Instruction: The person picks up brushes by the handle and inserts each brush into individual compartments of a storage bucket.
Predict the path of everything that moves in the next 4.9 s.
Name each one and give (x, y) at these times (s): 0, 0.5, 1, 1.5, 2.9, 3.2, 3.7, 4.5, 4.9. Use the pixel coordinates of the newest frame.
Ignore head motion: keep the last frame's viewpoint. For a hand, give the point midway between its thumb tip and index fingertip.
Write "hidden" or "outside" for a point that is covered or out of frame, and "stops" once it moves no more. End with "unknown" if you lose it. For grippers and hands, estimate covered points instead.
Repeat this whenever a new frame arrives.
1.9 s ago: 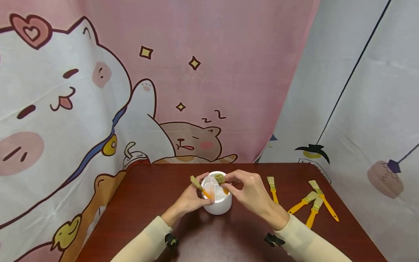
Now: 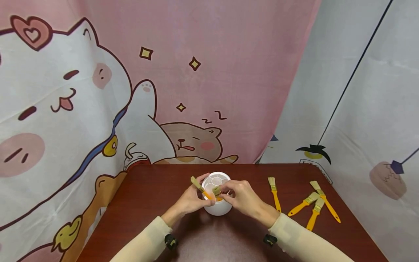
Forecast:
yellow-handled paintbrush: (217, 193) (215, 196) (214, 197) (214, 198) (213, 198) (212, 198) (207, 195) (203, 193) (202, 193)
right hand: (223, 195) (222, 199) (221, 200) (226, 198) (248, 187) (253, 186) (262, 184) (274, 184) (278, 186)

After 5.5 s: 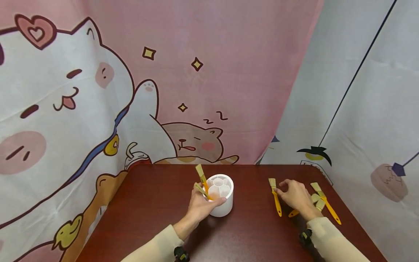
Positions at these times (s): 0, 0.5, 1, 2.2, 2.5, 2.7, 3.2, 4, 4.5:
yellow-handled paintbrush: (276, 195) (276, 196) (276, 196) (275, 190) (272, 189) (270, 188) (259, 186) (253, 184) (248, 182)
right hand: (283, 189) (282, 193) (281, 193) (277, 188) (274, 186) (272, 185) (261, 183) (255, 181) (251, 180)

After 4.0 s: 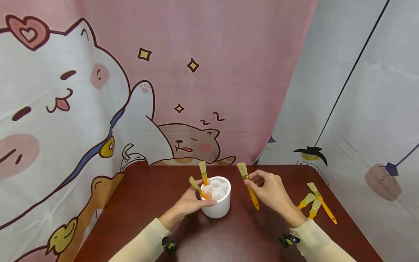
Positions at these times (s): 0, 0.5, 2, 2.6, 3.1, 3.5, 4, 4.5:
yellow-handled paintbrush: (249, 185) (244, 184) (228, 180) (219, 184) (217, 189) (215, 192) (214, 194) (212, 195)
right hand: (252, 182) (248, 181) (233, 182) (225, 187) (223, 193) (223, 195) (222, 198) (220, 200)

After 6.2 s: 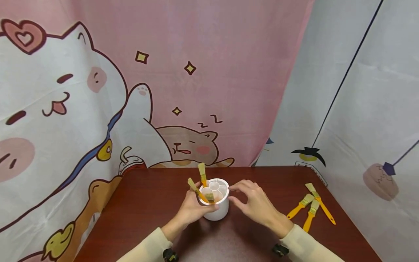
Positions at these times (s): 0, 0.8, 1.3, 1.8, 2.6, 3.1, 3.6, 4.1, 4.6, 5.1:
yellow-handled paintbrush: (198, 191) (197, 190) (197, 186) (198, 183) (199, 182) (200, 181) (201, 178) stops
yellow-handled paintbrush: (210, 198) (208, 198) (203, 197) (200, 196) (200, 194) (200, 194) (198, 192) stops
yellow-handled paintbrush: (320, 202) (320, 202) (320, 202) (320, 202) (320, 202) (316, 196) (316, 196) (314, 195) stops
right hand: (234, 195) (252, 191) (265, 190) (280, 189) (308, 189) (322, 192) (323, 194) (323, 197) (321, 197) (321, 193)

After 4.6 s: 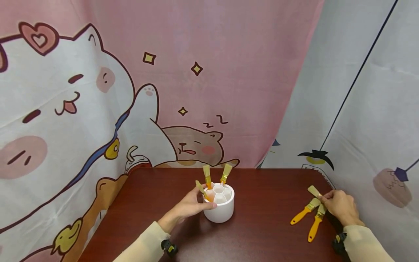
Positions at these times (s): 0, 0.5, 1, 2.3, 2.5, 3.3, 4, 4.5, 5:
yellow-handled paintbrush: (321, 197) (321, 196) (318, 192) (299, 187) (295, 187) (283, 187) (275, 185) (266, 183) (260, 185)
right hand: (328, 201) (328, 197) (324, 192) (303, 188) (300, 188) (288, 188) (280, 187) (271, 187) (264, 188)

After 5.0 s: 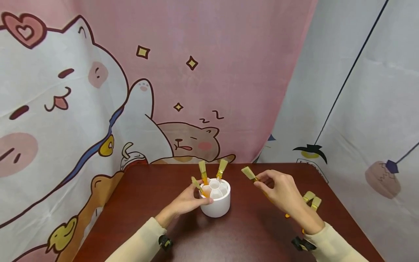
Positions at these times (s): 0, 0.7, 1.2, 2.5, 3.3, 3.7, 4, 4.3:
yellow-handled paintbrush: (257, 180) (246, 183) (239, 184) (222, 181) (215, 181) (214, 183) (213, 187) (212, 190)
right hand: (260, 183) (248, 183) (240, 183) (225, 181) (219, 182) (218, 184) (217, 188) (217, 192)

